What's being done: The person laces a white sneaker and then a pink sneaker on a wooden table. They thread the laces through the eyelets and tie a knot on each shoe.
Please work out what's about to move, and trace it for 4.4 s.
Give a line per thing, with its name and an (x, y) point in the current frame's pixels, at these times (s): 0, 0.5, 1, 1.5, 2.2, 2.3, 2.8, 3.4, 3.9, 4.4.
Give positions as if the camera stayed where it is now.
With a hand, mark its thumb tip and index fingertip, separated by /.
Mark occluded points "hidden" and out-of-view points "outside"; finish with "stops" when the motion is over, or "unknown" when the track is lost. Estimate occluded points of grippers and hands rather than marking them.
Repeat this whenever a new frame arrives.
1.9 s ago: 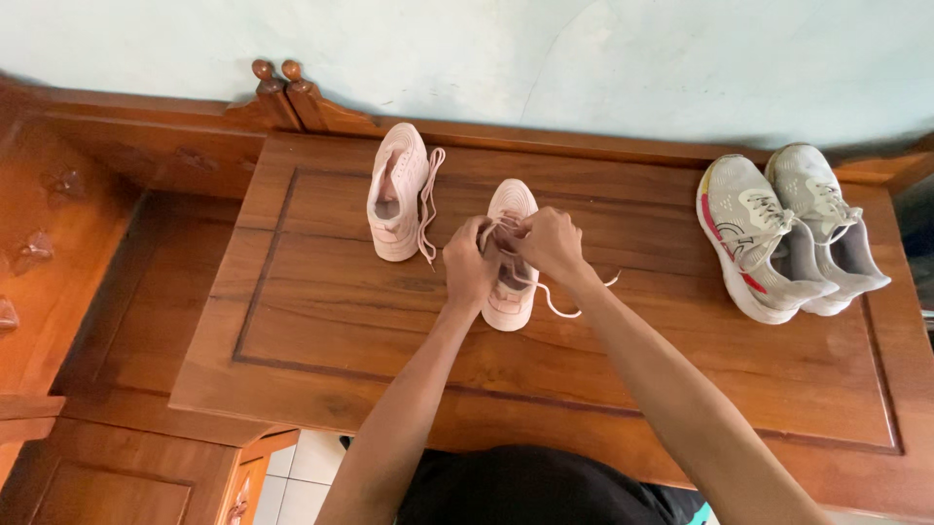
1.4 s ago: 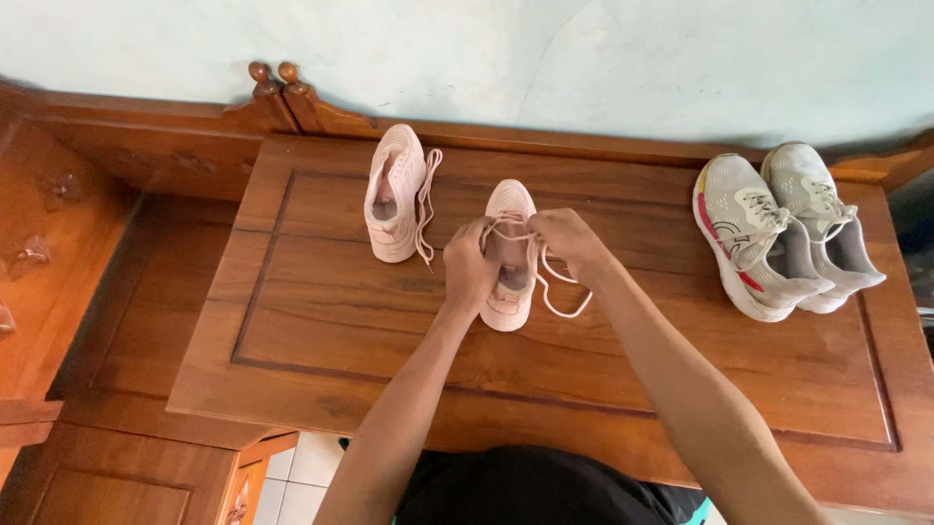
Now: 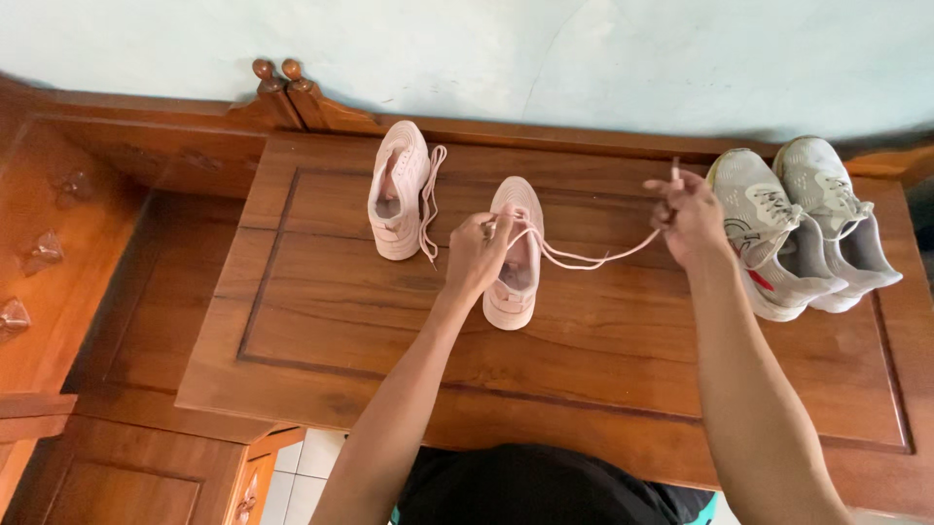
pink shoelace: (562, 254) (543, 233) (535, 237) (537, 241) (533, 240) (534, 240) (516, 221) (523, 223) (507, 216) (517, 212)
left hand: (503, 225)/(502, 238) (520, 244)/(520, 213) (506, 245)/(508, 262) (507, 226)/(510, 223) (507, 229)/(511, 225) (512, 225)/(513, 223) (463, 197)/(464, 202) (512, 230)/(511, 222) (456, 209)/(457, 205) (512, 205)/(502, 185)
right hand: (679, 190)/(674, 176) (541, 213)/(540, 215) (538, 225)/(538, 224) (530, 228)/(531, 223) (529, 227)/(525, 221) (528, 224)/(524, 214) (535, 235)/(543, 215) (535, 231)/(549, 210) (536, 230)/(552, 209) (536, 197)/(534, 211)

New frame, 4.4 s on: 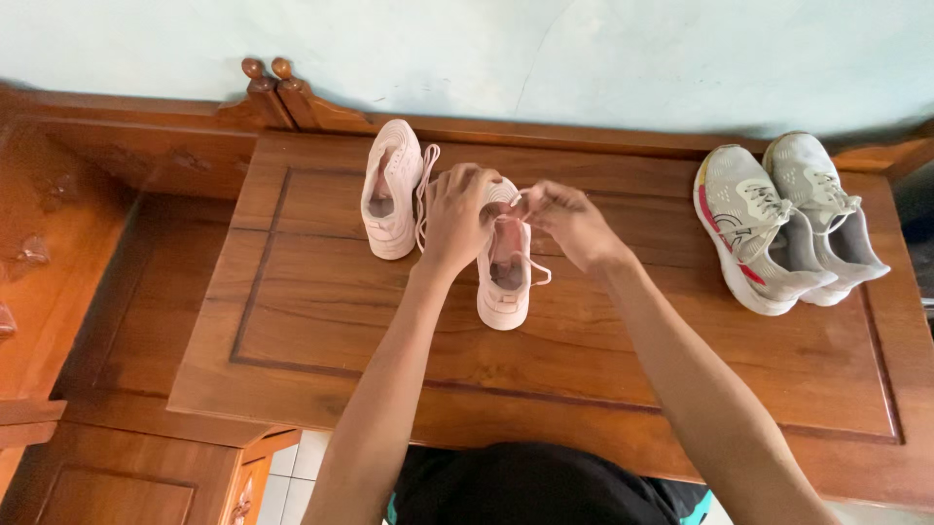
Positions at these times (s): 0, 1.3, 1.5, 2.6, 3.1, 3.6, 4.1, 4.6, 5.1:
pink shoelace: (511, 211) (498, 221) (495, 221) (483, 216) (491, 215) (495, 221) (512, 226) (525, 244) (511, 240)
left hand: (505, 205)/(495, 184) (489, 249)/(489, 239) (487, 248)/(491, 237) (486, 231)/(473, 212) (474, 230)/(478, 216) (480, 227)/(471, 208) (475, 220)/(463, 202) (478, 225)/(479, 202) (480, 222)/(480, 199)
right hand: (529, 196)/(528, 211) (496, 222)/(487, 216) (496, 226)/(487, 227) (498, 217)/(470, 204) (494, 239)/(486, 228) (493, 234)/(494, 217) (608, 198)/(604, 202) (580, 272)/(581, 277) (497, 232)/(503, 226)

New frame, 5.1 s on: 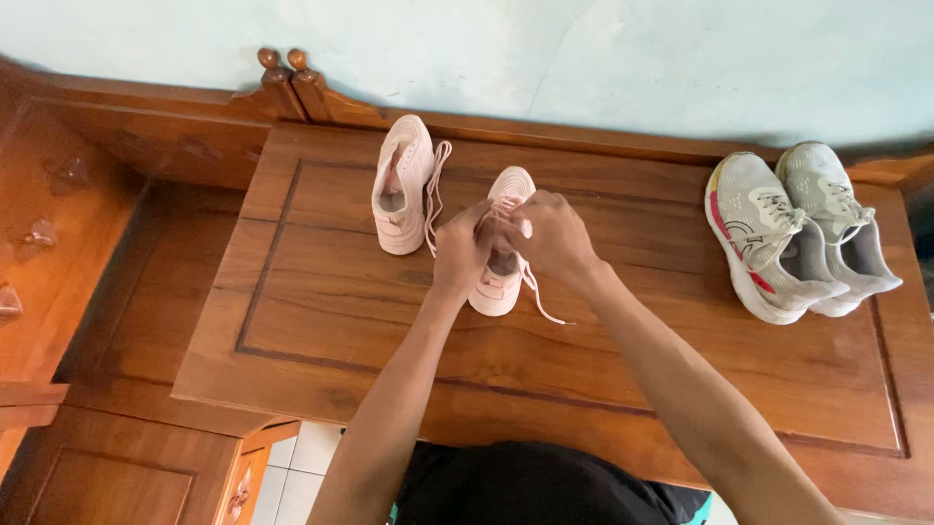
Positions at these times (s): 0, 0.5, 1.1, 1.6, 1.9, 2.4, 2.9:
pink shoelace: (521, 238) (515, 232) (511, 229) (539, 203) (549, 212) (545, 213) (524, 218)
left hand: (492, 219)/(492, 196) (486, 221)/(489, 202) (482, 219)/(484, 200) (482, 222)/(487, 199) (485, 228)/(508, 208) (493, 232)/(500, 221) (523, 241)/(503, 236)
right hand: (508, 229)/(514, 223) (519, 230)/(521, 231) (506, 202)/(498, 211) (728, 162)/(716, 183) (678, 164)/(678, 151) (594, 163)/(589, 170) (538, 222)/(535, 210)

